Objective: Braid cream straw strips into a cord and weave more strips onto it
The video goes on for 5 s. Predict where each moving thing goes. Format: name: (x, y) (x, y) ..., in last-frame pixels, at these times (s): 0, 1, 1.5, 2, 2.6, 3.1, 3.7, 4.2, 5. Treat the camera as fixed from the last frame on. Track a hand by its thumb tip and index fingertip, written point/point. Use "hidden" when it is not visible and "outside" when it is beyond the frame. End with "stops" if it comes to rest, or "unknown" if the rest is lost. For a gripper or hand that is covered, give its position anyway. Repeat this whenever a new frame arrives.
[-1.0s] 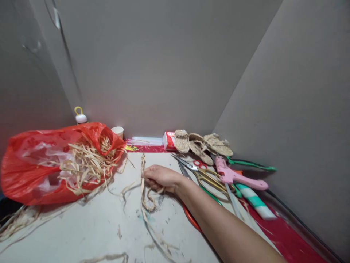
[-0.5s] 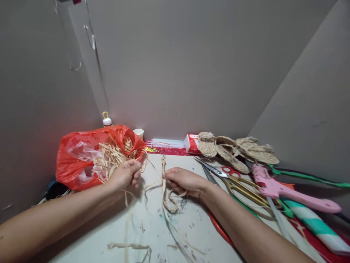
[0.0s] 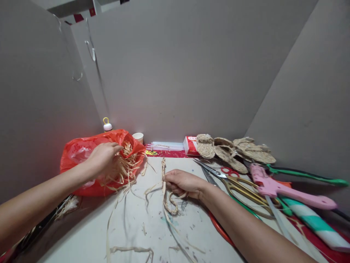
long cream straw strip: (111, 213) (102, 206) hidden hidden hidden hidden hidden hidden hidden
right hand: (164, 182)/(174, 183) (165, 181)/(174, 182) (164, 180)/(174, 182) (164, 180)/(175, 182) (160, 179)/(172, 184) (159, 179)/(165, 185) (158, 179)/(164, 185) (157, 179)/(165, 187) (157, 182)/(163, 190)

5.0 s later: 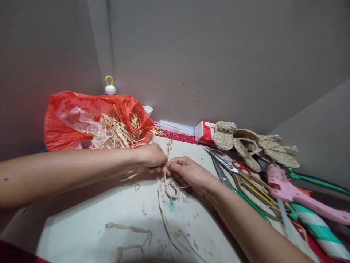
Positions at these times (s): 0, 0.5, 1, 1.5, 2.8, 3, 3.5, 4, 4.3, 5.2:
left hand: (166, 165)/(167, 169) (169, 176)/(169, 167) (165, 161)/(166, 161) (167, 167)/(167, 175) (169, 168)/(167, 171) (168, 167)/(163, 166) (171, 164)/(164, 167) (167, 164)/(163, 167) (170, 164)/(160, 166) (162, 168)/(160, 173)
right hand: (164, 165)/(170, 174) (166, 169)/(176, 174) (166, 164)/(175, 173) (167, 168)/(172, 176) (173, 168)/(179, 178) (168, 171)/(167, 179) (168, 177)/(168, 177) (178, 179)/(186, 190) (160, 165)/(166, 169) (164, 166)/(174, 174)

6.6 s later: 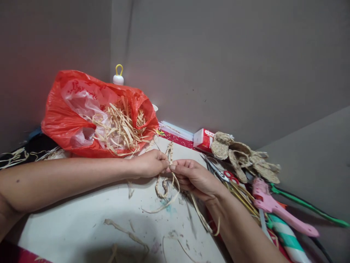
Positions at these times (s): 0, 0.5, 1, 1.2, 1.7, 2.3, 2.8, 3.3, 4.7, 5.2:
left hand: (171, 164)/(169, 173) (167, 167)/(166, 174) (170, 169)/(168, 172) (171, 168)/(169, 172) (175, 166)/(164, 166) (172, 168)/(167, 169) (177, 166)/(170, 171) (177, 168)/(167, 168) (163, 176)/(164, 174) (158, 216)/(159, 219)
right hand: (169, 167)/(172, 173) (167, 170)/(171, 177) (170, 172)/(178, 183) (174, 172)/(180, 184) (169, 179)/(168, 188) (155, 233)/(151, 237) (175, 153)/(176, 168) (170, 163)/(180, 173) (166, 166)/(178, 174) (171, 164)/(170, 170)

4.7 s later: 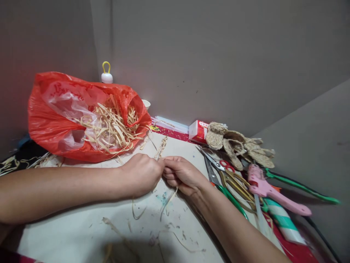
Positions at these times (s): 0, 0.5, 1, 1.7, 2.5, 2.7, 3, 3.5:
left hand: (157, 172)/(158, 169) (153, 211)/(153, 214) (164, 160)/(165, 164) (160, 152)/(158, 158) (151, 148)/(159, 142) (149, 149)/(152, 149) (153, 145)/(152, 142) (155, 121)/(151, 133)
right hand: (158, 162)/(171, 168) (162, 159)/(163, 166) (164, 160)/(166, 167) (164, 163)/(167, 171) (185, 148)/(186, 154) (181, 150)/(183, 155) stops

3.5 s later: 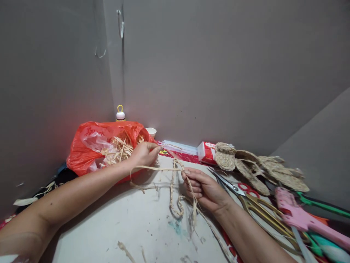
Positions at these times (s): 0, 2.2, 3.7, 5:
left hand: (161, 148)/(159, 158) (130, 161)/(133, 162) (148, 214)/(174, 211) (154, 198)/(154, 202)
right hand: (184, 174)/(187, 178) (176, 182)/(179, 188) (176, 182)/(177, 188) (173, 182)/(173, 190)

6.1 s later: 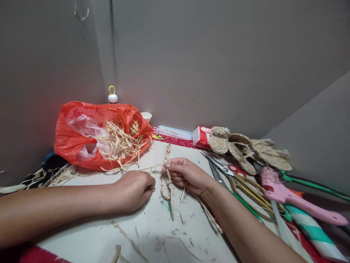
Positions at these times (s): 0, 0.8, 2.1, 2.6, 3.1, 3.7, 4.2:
cream straw strip: (153, 168) (160, 175) (170, 184) (174, 183) (175, 183) (169, 184) hidden
left hand: (149, 192)/(150, 198) (161, 164)/(160, 163) (164, 168)/(162, 171) (169, 166)/(163, 172) (168, 167)/(163, 172) (165, 168)/(156, 173) (164, 169)/(158, 174)
right hand: (165, 165)/(165, 172) (165, 164)/(165, 171) (163, 169)/(171, 173) (164, 167)/(170, 174) (165, 167)/(172, 174) (163, 170)/(168, 176) (163, 170)/(169, 182)

